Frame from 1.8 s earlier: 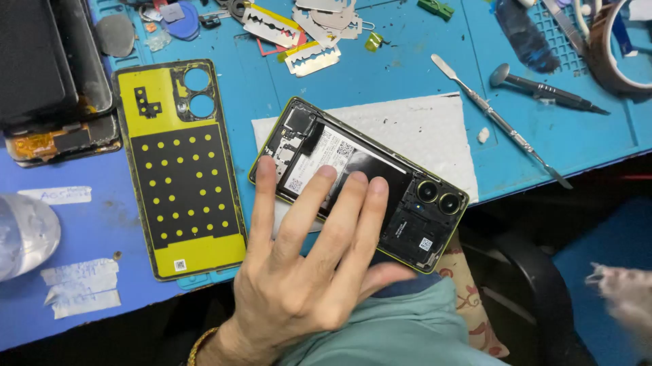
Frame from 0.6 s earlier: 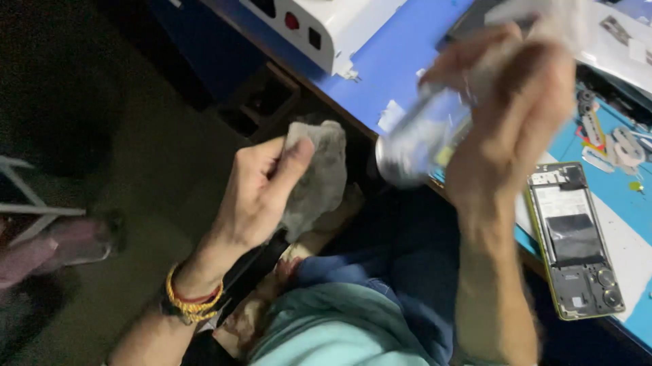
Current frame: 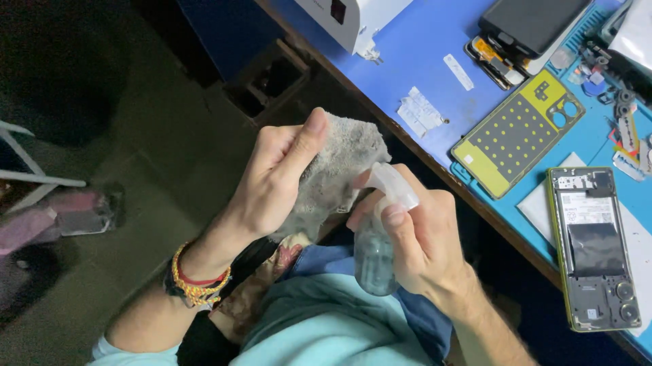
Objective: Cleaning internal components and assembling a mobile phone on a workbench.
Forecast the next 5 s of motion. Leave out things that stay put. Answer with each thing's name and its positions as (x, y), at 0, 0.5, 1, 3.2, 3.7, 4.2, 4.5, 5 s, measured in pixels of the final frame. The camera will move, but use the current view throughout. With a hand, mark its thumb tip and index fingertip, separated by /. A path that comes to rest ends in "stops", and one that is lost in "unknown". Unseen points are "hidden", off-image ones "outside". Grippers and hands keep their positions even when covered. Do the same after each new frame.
opened phone with yellow-green frame: (593, 249) (593, 249) (593, 249) (572, 215) (583, 209) (574, 207) stops
grey cleaning cloth: (331, 173) (361, 188) (408, 208) outside outside (633, 235) (630, 242) (634, 248)
clear spray bottle: (381, 234) (481, 38) (476, 82) stops
left hand: (318, 123)/(302, 173) (382, 179)/(376, 185) (432, 167)/(371, 201) (607, 214)/(639, 193) (589, 184)/(596, 180) (583, 184)/(588, 180) stops
right hand: (388, 200)/(357, 195) outside unknown

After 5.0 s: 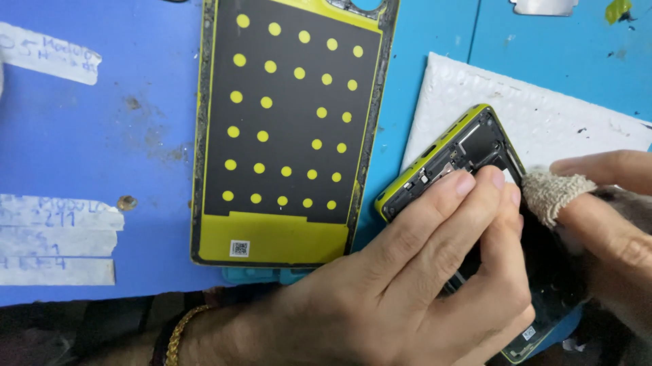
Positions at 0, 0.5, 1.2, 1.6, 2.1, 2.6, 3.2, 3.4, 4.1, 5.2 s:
opened phone with yellow-green frame: (489, 234) (489, 233) (493, 230) (496, 228) (499, 235) (503, 239) (502, 243) (505, 245) (505, 247) (514, 249)
grey cleaning cloth: (581, 205) (582, 205) (576, 184) (579, 183) (582, 198) (590, 198) (578, 181) (579, 182) (577, 180) (583, 174)
left hand: (492, 218)/(501, 218) (496, 216)/(499, 217) (495, 221)/(497, 226) (503, 218)/(501, 223) (515, 223)/(513, 228) (521, 224)/(516, 237) (518, 224)/(520, 234) (520, 222)/(521, 235) (522, 229)/(520, 240) (532, 226)/(529, 241)
right hand: (540, 247)/(528, 201) (549, 253)/(527, 203) (550, 183)/(523, 180) (554, 213)/(525, 184) (556, 195)/(527, 184) (545, 212)/(523, 179) (553, 198)/(529, 180) (560, 222)/(524, 180) (552, 221)/(515, 182) (560, 221)/(526, 181)

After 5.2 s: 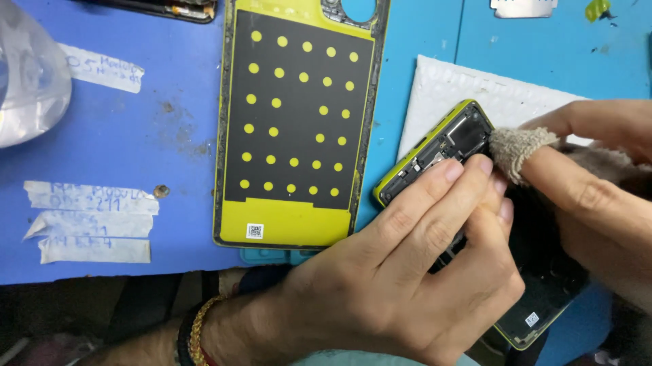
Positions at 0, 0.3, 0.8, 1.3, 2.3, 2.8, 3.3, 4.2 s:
opened phone with yellow-green frame: (484, 225) (479, 225) (483, 229) (486, 229) (482, 231) (483, 226) (498, 234) (498, 241)
grey cleaning cloth: (555, 160) (615, 201) (566, 168) (560, 169) (554, 174) (597, 207) (516, 176) (511, 209)
left hand: (498, 202)/(495, 215) (488, 195)/(491, 213) (491, 200)/(498, 219) (499, 200)/(491, 227) (493, 196)/(489, 223) (492, 203)/(501, 211) (493, 209)/(508, 212) (489, 228)/(509, 217)
right hand: (542, 207)/(503, 169) (615, 192)/(572, 160) (535, 210)/(510, 177) (541, 224)/(524, 186) (541, 214)/(501, 188) (554, 212)/(541, 198) (528, 219)/(503, 202) (538, 247)/(510, 225)

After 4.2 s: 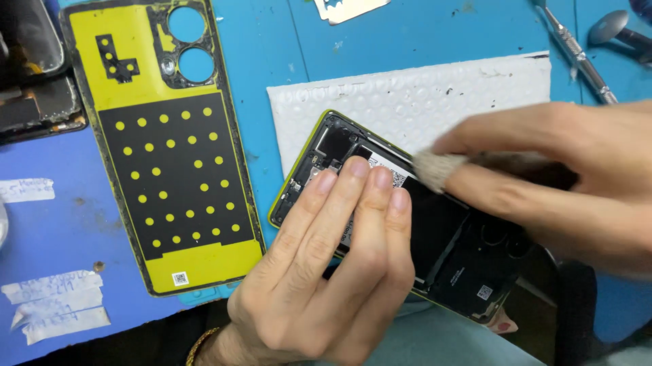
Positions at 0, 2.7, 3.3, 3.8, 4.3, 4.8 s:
grey cleaning cloth: (474, 170) hidden (486, 179) (496, 183) (487, 168) (494, 162)
left hand: (392, 205)/(406, 190) (383, 191)/(396, 181) (384, 190)/(393, 184) (385, 190)/(395, 186) (385, 188)/(397, 184) (392, 186)/(403, 189)

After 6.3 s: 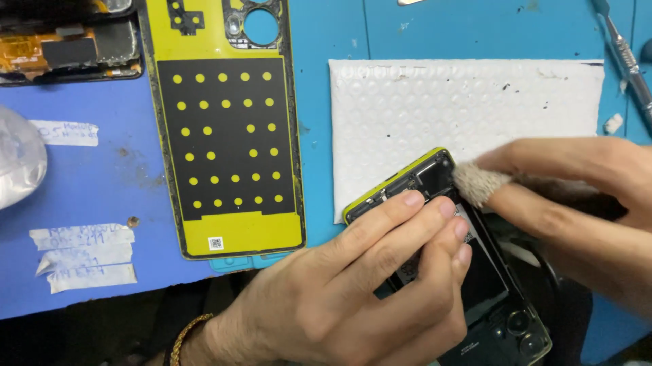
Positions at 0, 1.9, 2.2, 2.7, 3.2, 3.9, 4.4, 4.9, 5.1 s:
opened phone with yellow-green frame: (448, 266) (436, 266) (437, 268) (432, 267) (428, 271) (426, 268) (424, 268) (415, 261) (414, 258)
grey cleaning cloth: (504, 187) hidden hidden hidden (606, 163) (569, 161) (565, 157) (561, 152) (556, 156)
left hand: (450, 256)/(459, 254) (446, 252)/(439, 253) (445, 254)/(441, 257) (444, 253)/(437, 257) (436, 262)/(433, 261) (435, 256)/(438, 258) (445, 252)/(483, 260) (429, 259)/(478, 247) (442, 249)/(516, 263)

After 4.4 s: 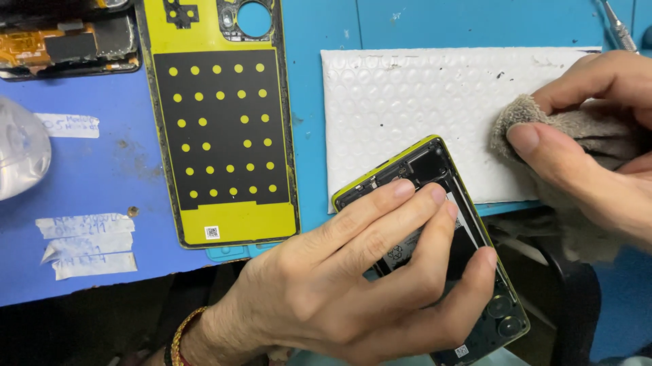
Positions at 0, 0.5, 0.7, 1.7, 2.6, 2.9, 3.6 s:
opened phone with yellow-green frame: (431, 258) (422, 252) (421, 250) (408, 242) (404, 242) (401, 244) (407, 241)
grey cleaning cloth: (576, 153) (572, 147) (566, 150) (573, 165) (531, 150) (524, 146) (495, 131)
left hand: (452, 243)/(490, 250) (436, 250)/(486, 238) (449, 241)/(523, 254) (428, 249)/(455, 230) (419, 269)/(429, 256) (417, 270)/(426, 259) (420, 265)/(430, 253)
right hand: (522, 140)/(537, 115) (515, 136)/(527, 116) (509, 136)/(521, 116) (541, 121)/(553, 91) (500, 144)/(493, 123) (519, 145)/(516, 129) (522, 140)/(515, 124)

